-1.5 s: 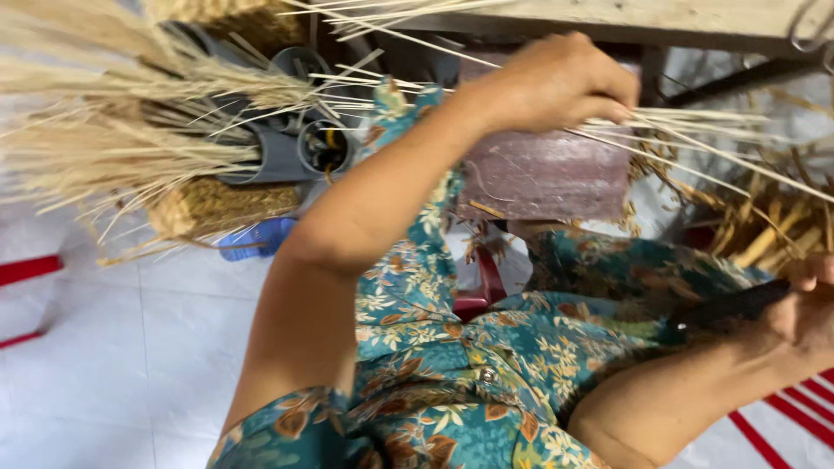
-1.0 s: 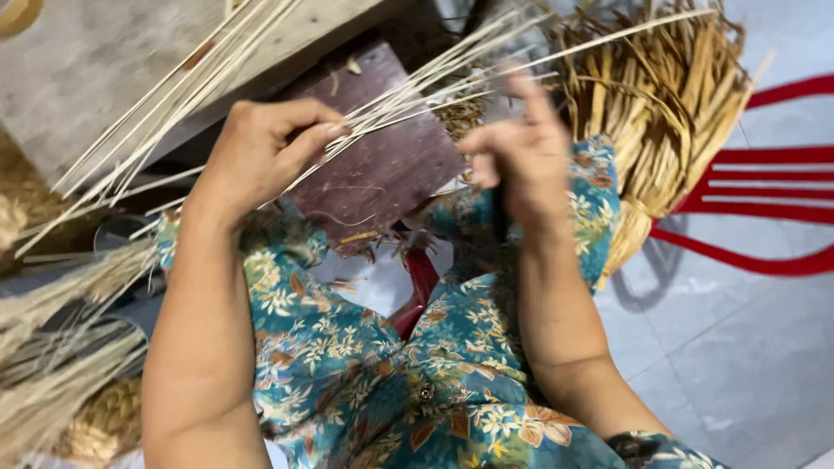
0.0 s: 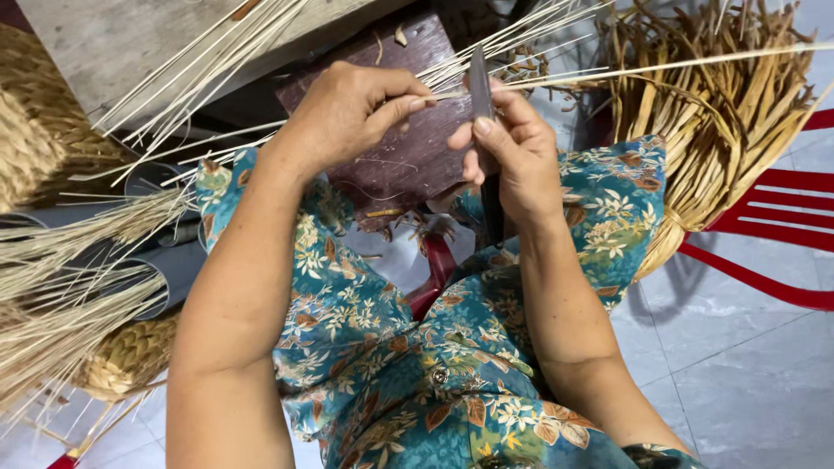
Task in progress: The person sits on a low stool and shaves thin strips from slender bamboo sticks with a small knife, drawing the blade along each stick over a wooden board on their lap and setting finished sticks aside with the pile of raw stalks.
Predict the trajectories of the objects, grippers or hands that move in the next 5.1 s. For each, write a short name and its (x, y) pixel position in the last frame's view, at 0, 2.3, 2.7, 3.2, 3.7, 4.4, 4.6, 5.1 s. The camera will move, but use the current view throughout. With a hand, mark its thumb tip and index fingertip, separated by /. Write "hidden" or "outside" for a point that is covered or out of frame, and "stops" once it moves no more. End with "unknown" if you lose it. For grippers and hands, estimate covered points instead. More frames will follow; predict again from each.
small black-handled knife: (486, 143) (670, 133) (506, 148) (534, 149) (569, 146) (562, 118) (596, 127) (547, 135)
slender bamboo stick: (502, 87) (710, 69) (474, 10) (384, 81) (445, 119) (449, 115) (433, 131) (404, 113)
left hand: (422, 101)/(426, 92) (336, 16)/(334, 19) outside (402, 45)/(428, 45) (371, 174)/(394, 140) (430, 127)/(444, 135) (412, 140)/(426, 151) (389, 126)/(406, 137)
right hand: (488, 120)/(491, 75) (732, 93)/(736, 75) (514, 117)/(496, 88) (534, 123)/(531, 64) (575, 136)/(578, 69) (566, 99)/(570, 50) (611, 100)/(618, 54) (553, 120)/(619, 36)

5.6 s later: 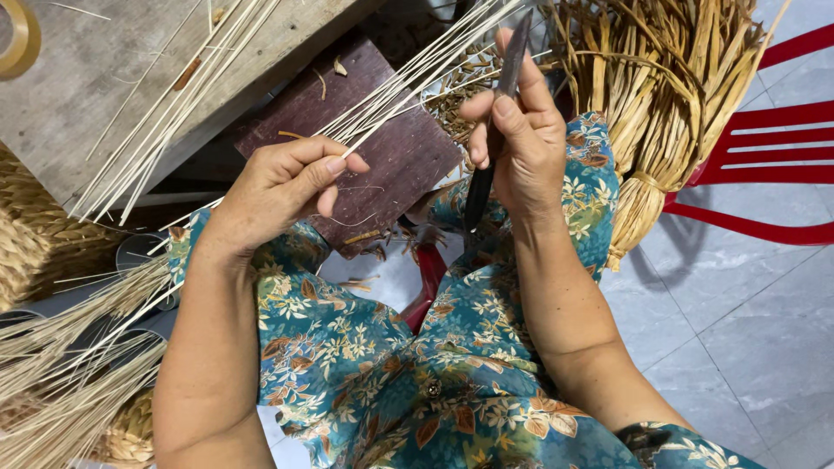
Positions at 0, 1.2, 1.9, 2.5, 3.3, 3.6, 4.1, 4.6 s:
small black-handled knife: (496, 124) (447, 154) (618, 96) (423, 174) (440, 164) (465, 153) (434, 166) (457, 155)
slender bamboo stick: (354, 147) (354, 147) (344, 150) (377, 153) (381, 156) (381, 155) (375, 151) (372, 153)
left hand: (341, 163)/(362, 168) (349, 155)/(373, 152) (339, 158)/(364, 162) (373, 162)/(386, 147) (380, 166)/(388, 148) (369, 169)/(377, 152) (367, 163)/(372, 145) (364, 165)/(368, 149)
right hand: (500, 98)/(505, 42) (438, 149)/(470, 66) (629, 56)/(681, 1) (411, 159)/(393, 124) (429, 148)/(415, 117) (466, 118)/(461, 97) (422, 155)/(410, 116) (454, 133)/(443, 103)

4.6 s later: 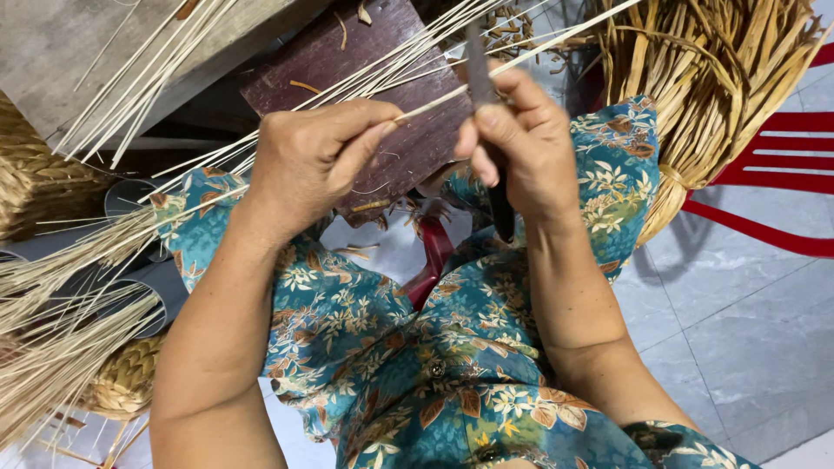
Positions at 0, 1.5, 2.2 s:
small black-handled knife: (489, 130) (523, 109) (721, 106)
slender bamboo stick: (397, 119) (371, 116) (324, 94)
left hand: (388, 131)/(395, 113) (350, 126)/(362, 113) (311, 100)/(319, 94)
right hand: (489, 105)/(480, 69) (525, 83)/(529, 36) (809, 62)/outside

